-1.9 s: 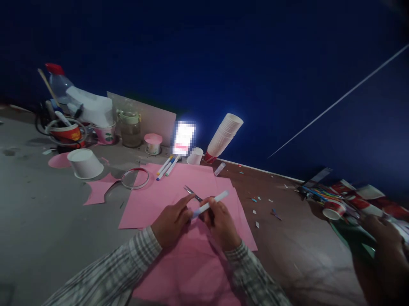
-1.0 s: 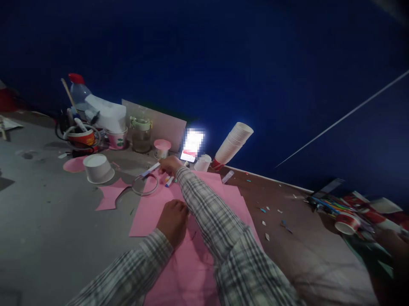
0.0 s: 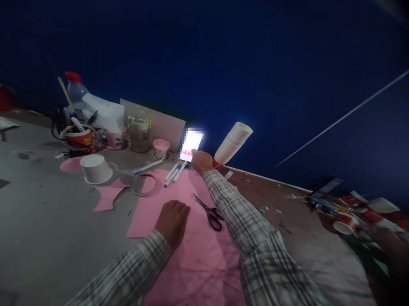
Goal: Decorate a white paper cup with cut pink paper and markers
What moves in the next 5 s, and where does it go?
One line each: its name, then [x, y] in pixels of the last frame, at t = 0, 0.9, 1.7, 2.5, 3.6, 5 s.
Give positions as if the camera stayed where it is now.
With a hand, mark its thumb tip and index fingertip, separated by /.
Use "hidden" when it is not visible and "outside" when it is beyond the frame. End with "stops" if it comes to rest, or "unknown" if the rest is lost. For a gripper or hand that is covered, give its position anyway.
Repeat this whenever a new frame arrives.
left hand: [186, 214]/[189, 215] [186, 214]/[189, 215] [185, 214]/[189, 215] [186, 213]/[189, 214] [184, 207]/[188, 206] [192, 215]/[193, 200]
right hand: [196, 157]/[193, 155] [192, 153]/[189, 141] [202, 141]/[204, 126] [194, 166]/[190, 164] [219, 222]/[213, 211] [208, 223]/[204, 211]

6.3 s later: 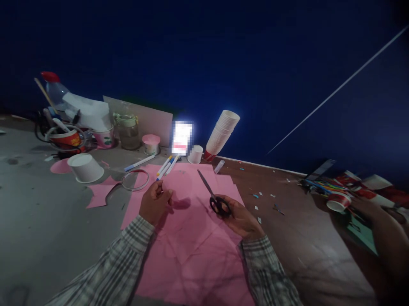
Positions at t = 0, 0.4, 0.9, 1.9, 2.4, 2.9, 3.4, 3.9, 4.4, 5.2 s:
black-handled scissors: [213, 197] [212, 205] [198, 217] [192, 219] [192, 217] [192, 217] [192, 218] [192, 216] stops
pink paper circle with fringed edge: [178, 191] [177, 190] [170, 189] [176, 196] stops
left hand: [174, 189]/[171, 183] [173, 188]/[169, 183] [165, 184]/[161, 179] [172, 188]/[170, 184] [174, 190]/[170, 185] [174, 190]/[171, 187] [174, 190]/[171, 187] [174, 191]/[171, 187] [173, 191]/[170, 187] [172, 189]/[170, 183]
right hand: [219, 202]/[213, 197] [212, 219]/[204, 202] [195, 228]/[192, 216] [185, 227]/[184, 215] [185, 227]/[184, 215] [185, 227]/[185, 215] [186, 228]/[185, 216] [186, 224]/[185, 214] stops

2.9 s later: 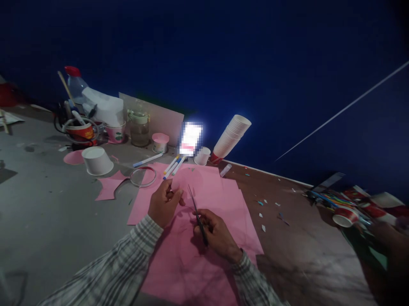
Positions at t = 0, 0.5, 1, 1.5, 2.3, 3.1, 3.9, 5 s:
black-handled scissors: [199, 218] [198, 219] [198, 217] [198, 215] [200, 217] [210, 206] [216, 210] [216, 210]
pink paper circle with fringed edge: [185, 196] [185, 196] [185, 196] [184, 196] [183, 194] [188, 194] [206, 204] [203, 207]
left hand: [183, 189]/[180, 186] [183, 190]/[180, 186] [183, 190]/[180, 186] [182, 190]/[179, 186] [182, 189]/[179, 182] [183, 187]/[178, 183] [199, 209]/[198, 197] [204, 212]/[196, 215]
right hand: [192, 227]/[191, 216] [192, 228]/[191, 216] [192, 225]/[191, 214] [194, 225]/[192, 214] [195, 226]/[194, 216] [212, 212]/[208, 199] [211, 207]/[212, 212] [203, 212]/[207, 202]

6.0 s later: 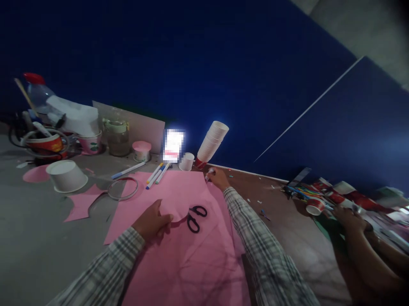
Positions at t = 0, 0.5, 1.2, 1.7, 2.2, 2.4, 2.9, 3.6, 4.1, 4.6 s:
white glue stick: [210, 173] [196, 202] [188, 219] [177, 212] [174, 212] [171, 207] [172, 208] [173, 208] [175, 212] [172, 210]
left hand: [177, 215]/[173, 205] [173, 205]/[175, 199] [190, 226]/[185, 235] [183, 214]/[185, 214] [180, 210]/[178, 204] [176, 206]/[174, 200] [178, 209]/[176, 202] [178, 209]/[176, 202] [179, 212]/[180, 208] [176, 210]/[175, 205]
right hand: [208, 172]/[209, 171] [195, 198]/[194, 197] [200, 205]/[194, 209] [205, 198]/[203, 193] [195, 206]/[194, 198] [178, 223]/[181, 214] [185, 210]/[179, 218] [183, 212]/[180, 218] [184, 207]/[178, 228] [184, 209]/[179, 226]

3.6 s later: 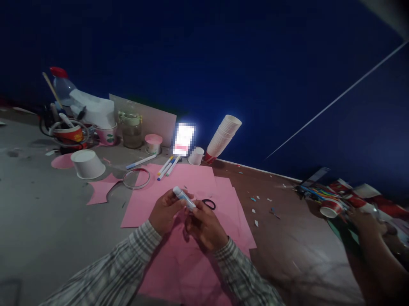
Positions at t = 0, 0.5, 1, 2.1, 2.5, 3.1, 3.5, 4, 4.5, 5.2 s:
white glue stick: [185, 199] [187, 202] [184, 200] [185, 203] [184, 202] [184, 200] [184, 201] [184, 201] [213, 192] [206, 198]
left hand: [189, 199]/[187, 194] [190, 203]/[190, 199] [187, 200]/[186, 197] [185, 197]/[184, 197] [183, 196]/[181, 194] [183, 196]/[181, 194] [182, 195]/[182, 194] [184, 195]/[183, 195] [183, 206]/[185, 196] [177, 206]/[181, 204]
right hand: [194, 203]/[190, 208] [194, 198]/[188, 217] [195, 200]/[189, 216] [190, 208]/[186, 216] [191, 201]/[187, 217] [191, 201]/[185, 217] [193, 200]/[184, 218] [193, 205]/[186, 204] [218, 195]/[219, 192] [209, 197]/[211, 194]

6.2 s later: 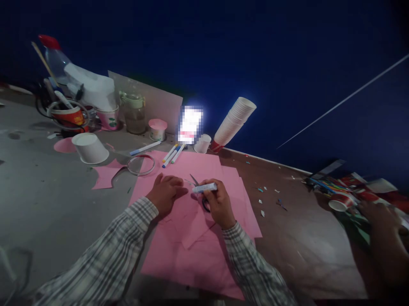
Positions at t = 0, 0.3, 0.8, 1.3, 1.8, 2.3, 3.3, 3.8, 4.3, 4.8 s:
white glue stick: [204, 188] [206, 187] [199, 192] [197, 192] [198, 195] [195, 191] [202, 189] [203, 191] [204, 190] [200, 196]
right hand: [206, 190]/[205, 183] [207, 189]/[208, 183] [200, 194]/[197, 187] [198, 194]/[195, 188] [200, 198]/[195, 193] [196, 194]/[191, 189] [204, 193]/[198, 186] [204, 193]/[198, 188] [205, 192]/[200, 187] [203, 195]/[197, 191]

